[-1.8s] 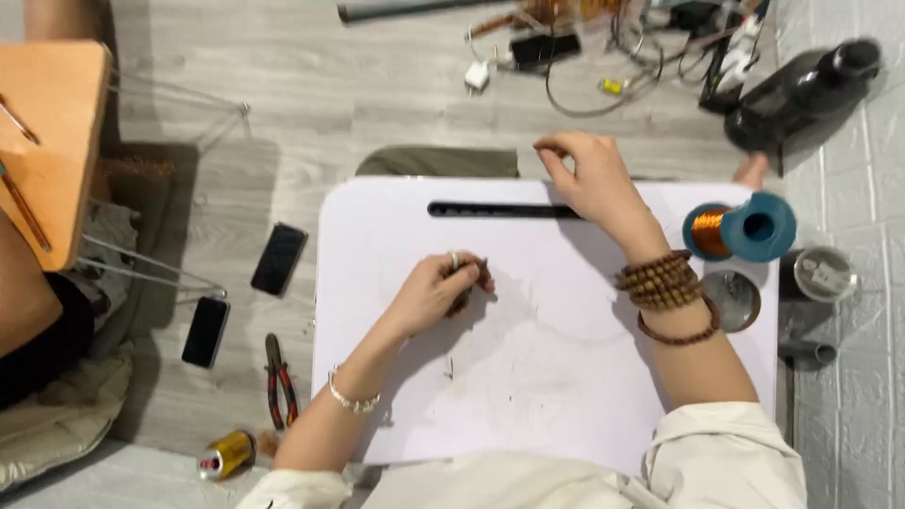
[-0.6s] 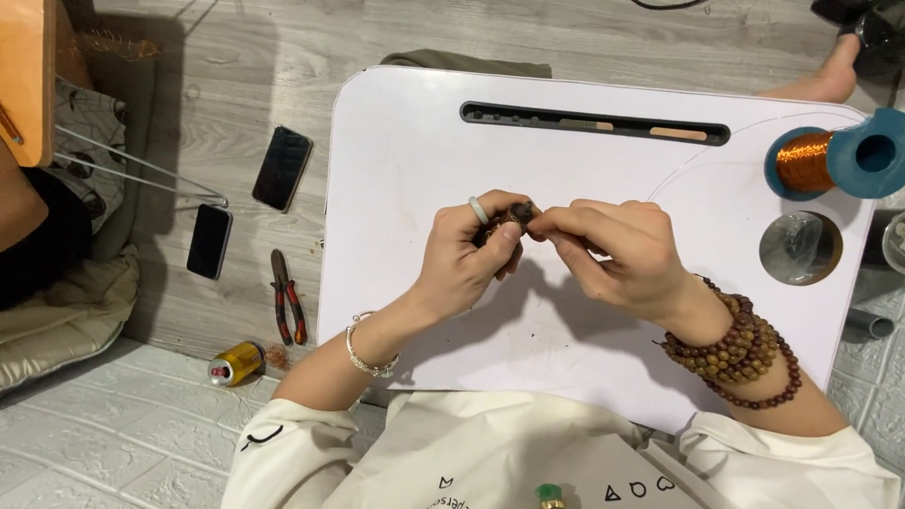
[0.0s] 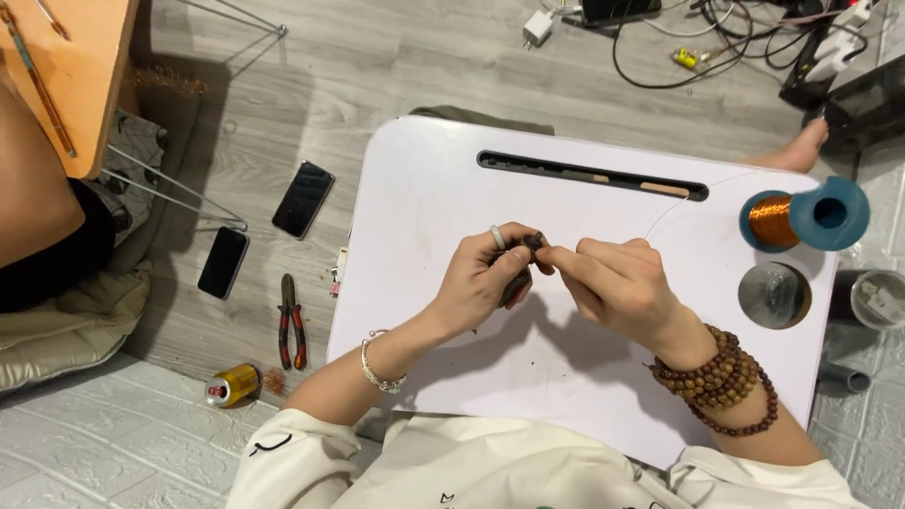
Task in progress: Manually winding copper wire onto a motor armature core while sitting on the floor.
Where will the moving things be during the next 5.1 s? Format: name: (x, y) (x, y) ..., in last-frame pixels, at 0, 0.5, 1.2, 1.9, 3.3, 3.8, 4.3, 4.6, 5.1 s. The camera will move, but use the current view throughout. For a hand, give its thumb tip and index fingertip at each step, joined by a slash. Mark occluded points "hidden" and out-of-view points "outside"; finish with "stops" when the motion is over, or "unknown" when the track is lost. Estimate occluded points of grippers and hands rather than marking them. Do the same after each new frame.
dark metal motor armature: (520, 263) (526, 257) (582, 177) (599, 184) (605, 186) (605, 184) (614, 179) (616, 184) (625, 185)
left hand: (523, 246)/(546, 251) (534, 233)/(549, 250) (584, 144)/(611, 158) (596, 151)/(643, 154) (609, 157)/(656, 150) (605, 154)/(661, 136) (613, 171)/(670, 133) (611, 178)/(675, 144) (622, 168)/(683, 152)
right hand: (564, 246)/(540, 253) (566, 245)/(550, 246) (645, 180)/(621, 182) (624, 188)/(633, 183) (632, 221)/(613, 187) (642, 218)/(618, 168) (655, 213)/(629, 164) (662, 224)/(626, 176) (651, 238)/(621, 187)

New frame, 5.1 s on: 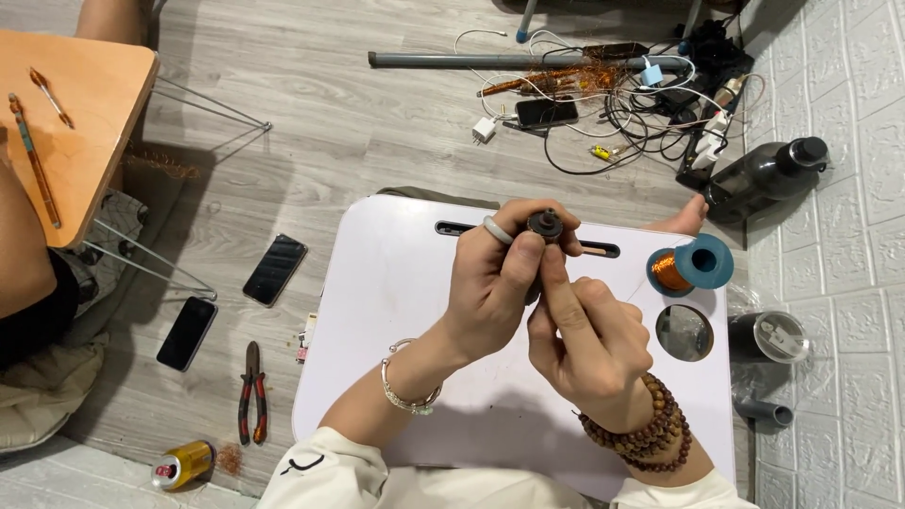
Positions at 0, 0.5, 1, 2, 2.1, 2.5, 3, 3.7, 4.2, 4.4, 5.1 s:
dark metal motor armature: (542, 243) (536, 239) (530, 232) (503, 230) (502, 230) (481, 231) (465, 227) (537, 268) (549, 307) (552, 311) (568, 292)
thin copper wire strand: hidden hidden hidden hidden hidden hidden hidden (614, 213) (641, 222) (642, 226) (647, 237)
left hand: (537, 230)/(577, 222) (539, 226)/(568, 226) (532, 220)/(558, 214) (498, 206)/(524, 212) (498, 201)/(524, 210) (455, 188)/(488, 195) (430, 186)/(463, 187) (552, 239)/(558, 260) (583, 263)/(585, 291) (582, 267)/(588, 297) (577, 300)/(596, 296)
right hand: (564, 282)/(539, 244) (541, 282)/(547, 240) (535, 277)/(538, 232) (531, 265)/(510, 255) (526, 267)/(505, 254) (521, 271)/(503, 261) (514, 269)/(499, 266) (670, 183)/(674, 191) (689, 192)/(694, 209) (692, 193)/(694, 213) (708, 194)/(713, 211)

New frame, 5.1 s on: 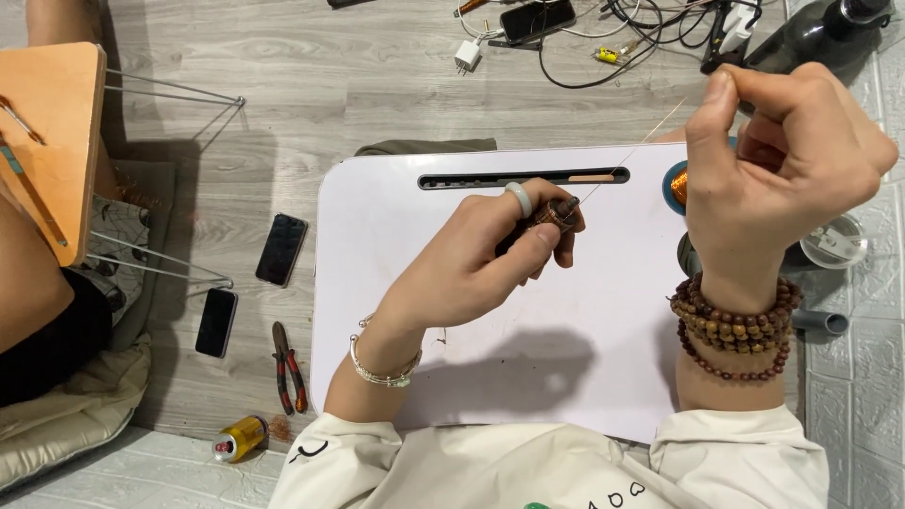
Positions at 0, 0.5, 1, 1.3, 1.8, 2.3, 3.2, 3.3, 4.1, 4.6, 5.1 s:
dark metal motor armature: (543, 226) (522, 210) (473, 187) (455, 199) (461, 214) (479, 224) (483, 226) (478, 225) (471, 211) (476, 196) (484, 196)
thin copper wire strand: (643, 141) (637, 143) (601, 168) (579, 179) (555, 199) (507, 250) (506, 256) (498, 259) (606, 246) (618, 243) (615, 245)
left hand: (552, 235)/(578, 226) (531, 224)/(556, 217) (483, 199)/(511, 175) (475, 213)/(497, 195) (479, 235)/(498, 208) (494, 228)/(515, 222) (488, 229)/(521, 224) (483, 225)/(518, 222) (469, 201)/(508, 199) (474, 207)/(516, 174) (481, 206)/(524, 175)
right hand: (714, 69)/(722, 92) (733, 76)/(741, 106) (685, 160)/(697, 163) (654, 163)/(671, 174) (590, 224)/(614, 156) (509, 220)/(503, 228) (512, 237)/(506, 245) (503, 244)/(496, 246) (497, 239)/(473, 222) (489, 253)/(488, 215) (492, 254)/(501, 203)

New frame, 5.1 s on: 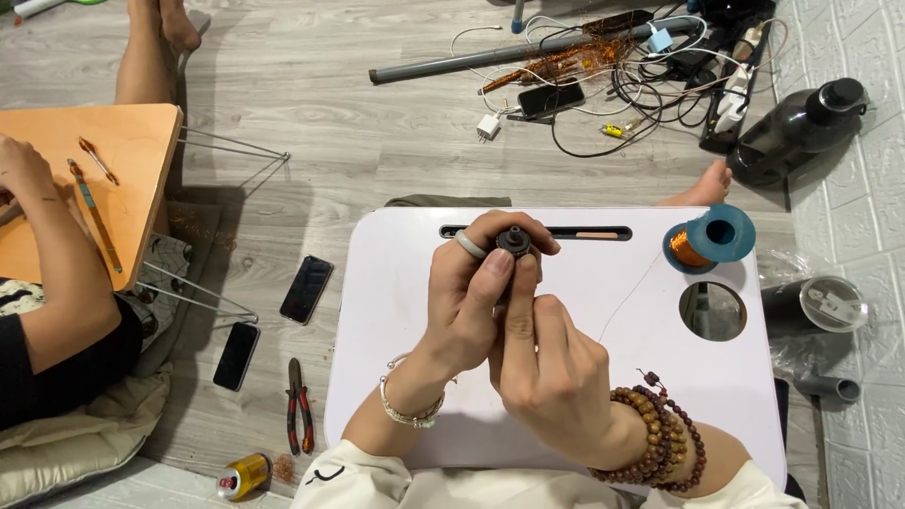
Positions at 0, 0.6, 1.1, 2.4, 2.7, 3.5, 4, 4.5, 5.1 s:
dark metal motor armature: (512, 252) (510, 254) (493, 268) (510, 280) (507, 281) (515, 273) (518, 271) (505, 273) (505, 257)
thin copper wire strand: (626, 300) (626, 299) (628, 289) (615, 291) (616, 297) (627, 321) (627, 321) (630, 318) (594, 303)
left hand: (509, 259)/(546, 236) (507, 260)/(545, 242) (496, 267)/(525, 254) (519, 289)/(541, 279) (515, 288)/(537, 278) (509, 275)/(558, 258) (520, 281)/(557, 253) (515, 290)/(550, 251) (526, 261)/(531, 228)
right hand: (516, 303)/(526, 258) (507, 306)/(527, 255) (512, 313)/(507, 271) (525, 310)/(526, 312) (525, 311)/(526, 314) (526, 310)/(536, 285) (520, 319)/(539, 285) (505, 345)/(511, 293) (554, 302)/(550, 264)

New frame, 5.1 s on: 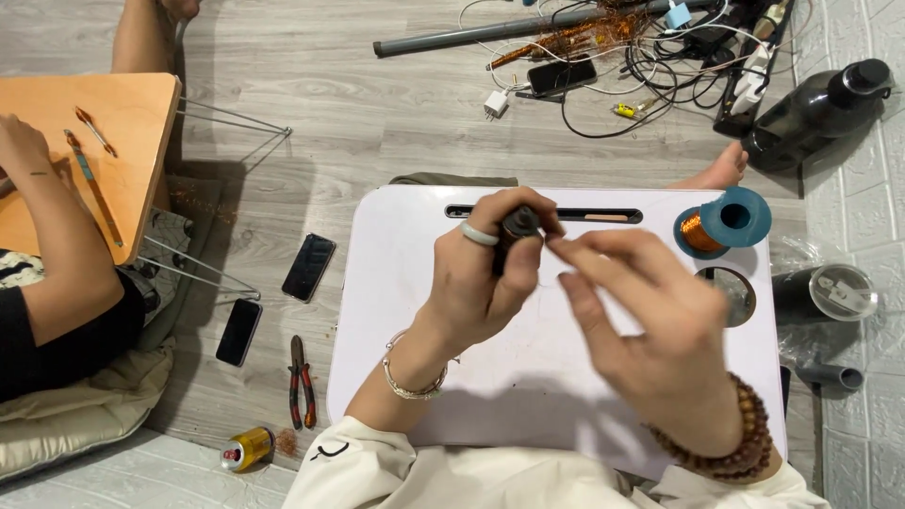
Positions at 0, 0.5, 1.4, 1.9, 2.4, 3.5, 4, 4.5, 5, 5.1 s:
dark metal motor armature: (515, 233) (544, 261) (557, 272) (555, 269) (545, 270) (553, 273) (552, 272) (545, 265) stops
thin copper wire strand: (606, 282) (575, 269) (582, 285) (578, 285) (571, 283) (577, 287) (575, 283) (569, 279) stops
left hand: (536, 238)/(543, 203) (574, 268)/(582, 217) (570, 296)/(600, 233) (567, 292)/(593, 239) (555, 291)/(589, 237) (559, 297)/(596, 240) (565, 298)/(593, 236) (558, 290)/(588, 233) (557, 284)/(590, 221) (555, 288)/(596, 222)
right hand: (564, 280)/(561, 241) (584, 272)/(582, 243) (587, 288)/(589, 260) (583, 284)/(588, 260) (576, 275)/(580, 261) (587, 283)/(585, 263) (584, 284)/(586, 263) (581, 269)/(581, 259) (578, 266)/(582, 248) (576, 269)/(581, 251)

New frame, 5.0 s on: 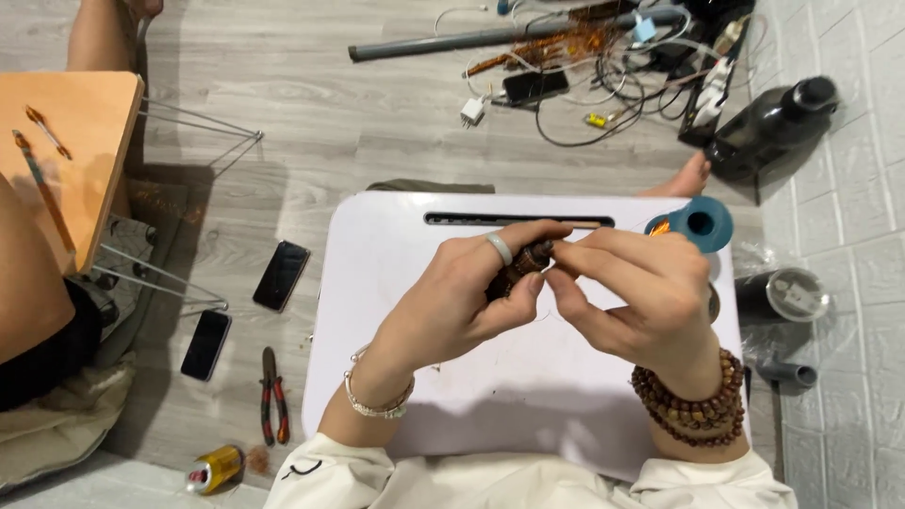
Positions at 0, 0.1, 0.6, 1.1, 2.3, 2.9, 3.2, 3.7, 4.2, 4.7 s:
dark metal motor armature: (523, 266) (521, 266) (515, 257) (461, 232) (417, 233) (405, 244) (408, 238) (411, 243) (407, 238) (397, 237)
thin copper wire strand: (547, 280) (545, 279) (542, 264) hidden (578, 264) (584, 269) (601, 249) (598, 258) (576, 260) (570, 266)
left hand: (535, 290)/(566, 227) (533, 294)/(572, 229) (533, 270)/(553, 218) (465, 218)/(482, 169) (392, 204)/(408, 185) (371, 211)/(395, 196) (362, 203)/(400, 194) (361, 197)/(393, 195) (363, 197)/(395, 197) (337, 205)/(370, 193)
right hand: (554, 271)/(559, 254) (553, 274)/(557, 257) (545, 252)/(537, 247) (490, 269)/(499, 229) (487, 266)/(457, 264) (482, 281)/(458, 279) (476, 279)/(464, 274) (518, 275)/(477, 268) (497, 275)/(453, 269) (477, 288)/(448, 278)

